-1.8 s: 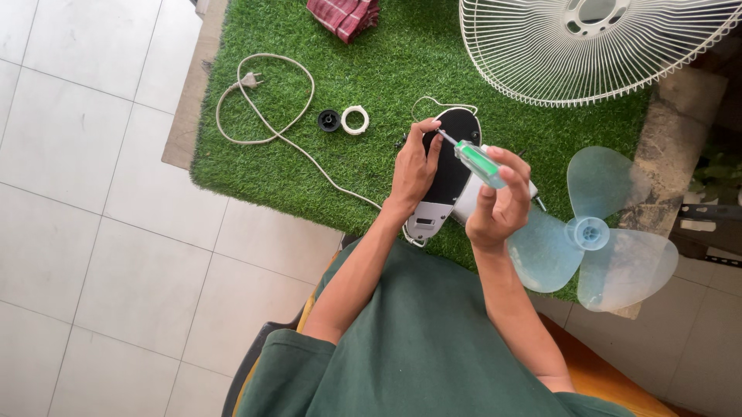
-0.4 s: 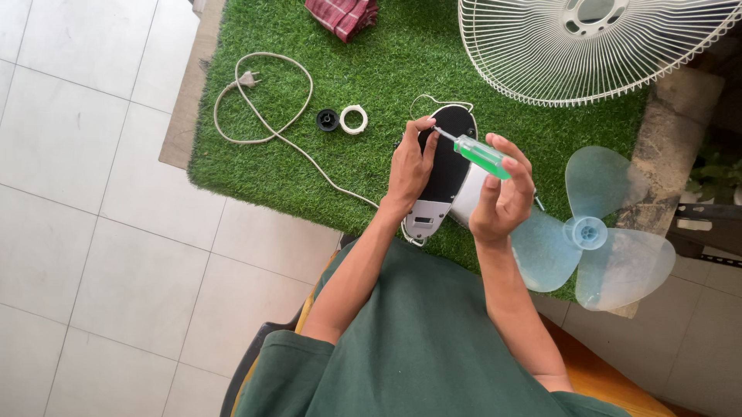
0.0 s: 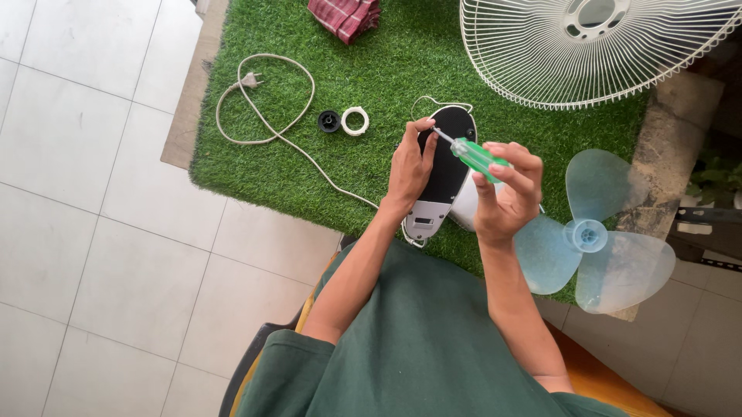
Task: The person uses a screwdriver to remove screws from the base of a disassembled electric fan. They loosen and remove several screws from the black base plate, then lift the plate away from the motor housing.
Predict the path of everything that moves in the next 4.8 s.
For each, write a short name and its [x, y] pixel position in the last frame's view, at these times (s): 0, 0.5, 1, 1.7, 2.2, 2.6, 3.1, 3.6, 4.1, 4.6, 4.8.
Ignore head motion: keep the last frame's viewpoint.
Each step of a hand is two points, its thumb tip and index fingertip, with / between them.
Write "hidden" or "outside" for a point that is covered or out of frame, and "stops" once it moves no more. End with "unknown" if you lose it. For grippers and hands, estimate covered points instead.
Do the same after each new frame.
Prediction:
green-handled screwdriver: [472, 155] [473, 159] [478, 156] [484, 160] [481, 157] [483, 156] [479, 163] [488, 155] [543, 175] [468, 172] [467, 174]
right hand: [472, 174]/[493, 164] [471, 182]/[497, 167] [488, 180]/[517, 163] [489, 181]/[515, 171] [483, 188]/[504, 170] [490, 176]/[505, 172] [474, 183]/[497, 182] [499, 179]/[511, 170] [563, 162]/[561, 143] [440, 168]/[461, 149] [443, 172]/[462, 162]

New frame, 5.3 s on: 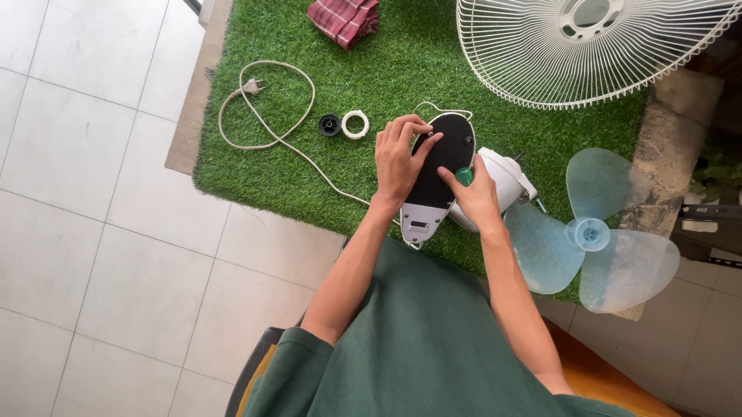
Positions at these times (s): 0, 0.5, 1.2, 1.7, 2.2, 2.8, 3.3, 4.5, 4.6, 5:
small metal screw: [431, 134] [433, 133] [432, 134] [432, 133] [431, 134] [432, 133] [431, 135] [428, 132] [425, 130] [386, 127]
left hand: [439, 137]/[426, 130] [444, 146]/[429, 127] [433, 138]/[429, 129] [436, 146]/[431, 122] [436, 141]/[427, 128] [436, 152]/[438, 127] [433, 143]/[423, 132] [435, 136]/[420, 131] [433, 136]/[420, 128] [391, 127]/[388, 127]

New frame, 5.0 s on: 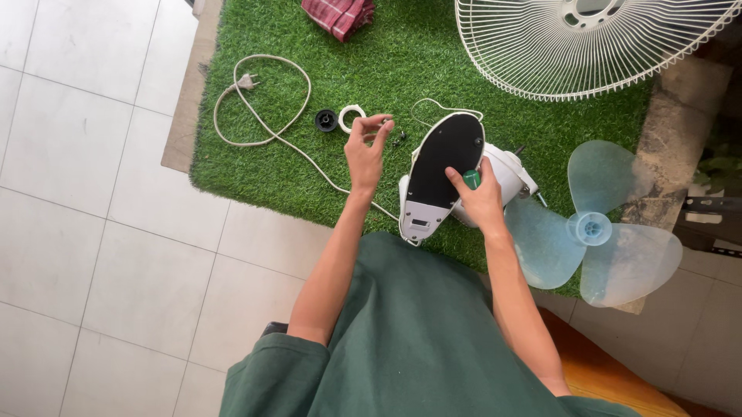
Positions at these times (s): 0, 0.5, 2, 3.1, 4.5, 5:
green-handled screwdriver: [471, 178] [482, 186] [538, 174] [511, 165] [487, 163] [498, 155]
small metal screw: [385, 122] [380, 152] [382, 151] [382, 151] [382, 151] hidden
left hand: [390, 121]/[387, 122] [382, 153]/[378, 151] [438, 142]/[424, 126] [438, 143]/[423, 125] [439, 137]/[422, 120] [434, 134]/[418, 118]
right hand: [447, 170]/[467, 163] [457, 176]/[472, 168] [522, 150]/[517, 159] [533, 183]/[529, 169] [484, 190]/[497, 160] [509, 179]/[538, 165]

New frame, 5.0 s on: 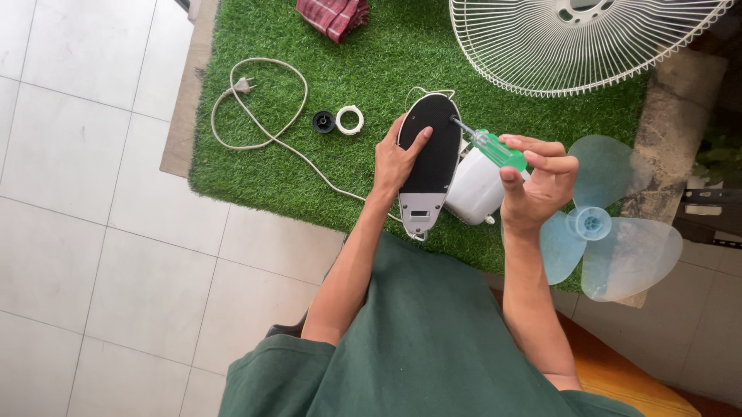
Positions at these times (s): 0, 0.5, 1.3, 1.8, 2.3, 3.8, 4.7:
left hand: [429, 131]/[414, 115] [428, 131]/[412, 115] [431, 134]/[416, 116] [433, 135]/[416, 116] [433, 133]/[416, 114] [443, 131]/[442, 92] [454, 131]/[454, 114]
right hand: [503, 172]/[533, 157] [502, 173]/[511, 151] [505, 176]/[558, 154] [527, 164]/[528, 137] [502, 168]/[530, 146] [524, 176]/[529, 156] [507, 176]/[532, 159]

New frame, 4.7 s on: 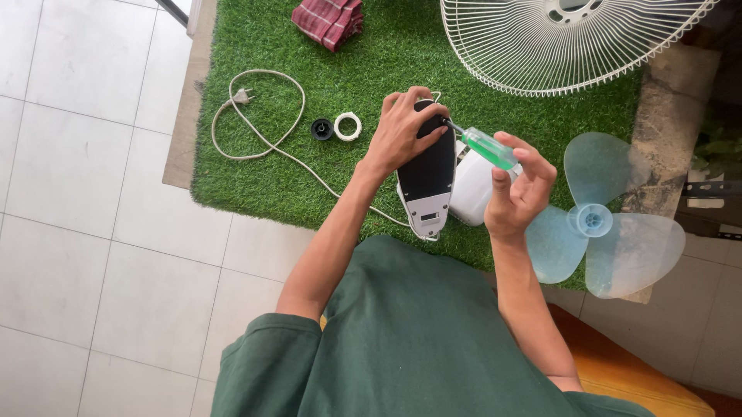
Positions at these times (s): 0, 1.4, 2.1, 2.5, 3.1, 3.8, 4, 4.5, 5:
left hand: [444, 130]/[444, 113] [437, 133]/[431, 119] [438, 132]/[431, 119] [435, 127]/[427, 118] [439, 132]/[431, 121] stops
right hand: [495, 170]/[518, 151] [480, 160]/[500, 151] [482, 158]/[502, 143] [479, 153]/[491, 129] [481, 164]/[518, 138] [483, 160]/[518, 156] [485, 161]/[511, 149] [487, 166]/[508, 150] [495, 166]/[520, 142]

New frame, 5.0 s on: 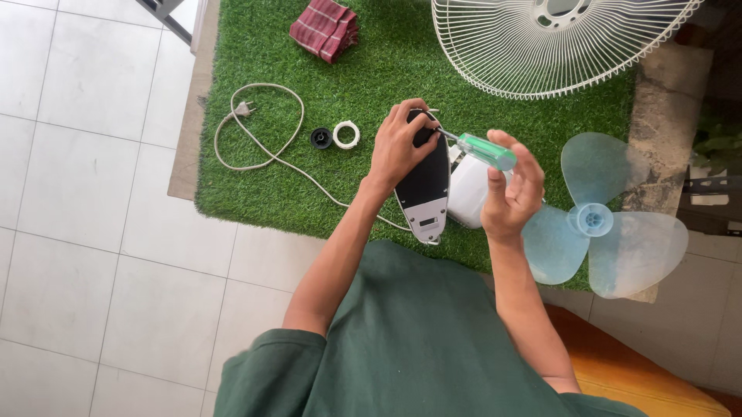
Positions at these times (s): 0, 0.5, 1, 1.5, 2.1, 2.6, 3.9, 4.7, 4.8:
green-handled screwdriver: [479, 148] [482, 151] [481, 154] [485, 154] [486, 158] [487, 156] [486, 154] [493, 154] [492, 154]
right hand: [490, 169]/[513, 145] [485, 170]/[504, 157] [480, 185]/[495, 164] [501, 178]/[519, 160] [491, 179]/[510, 168] [494, 173]/[518, 167] [498, 177]/[511, 155] [511, 175]/[530, 156] [507, 177]/[529, 158]

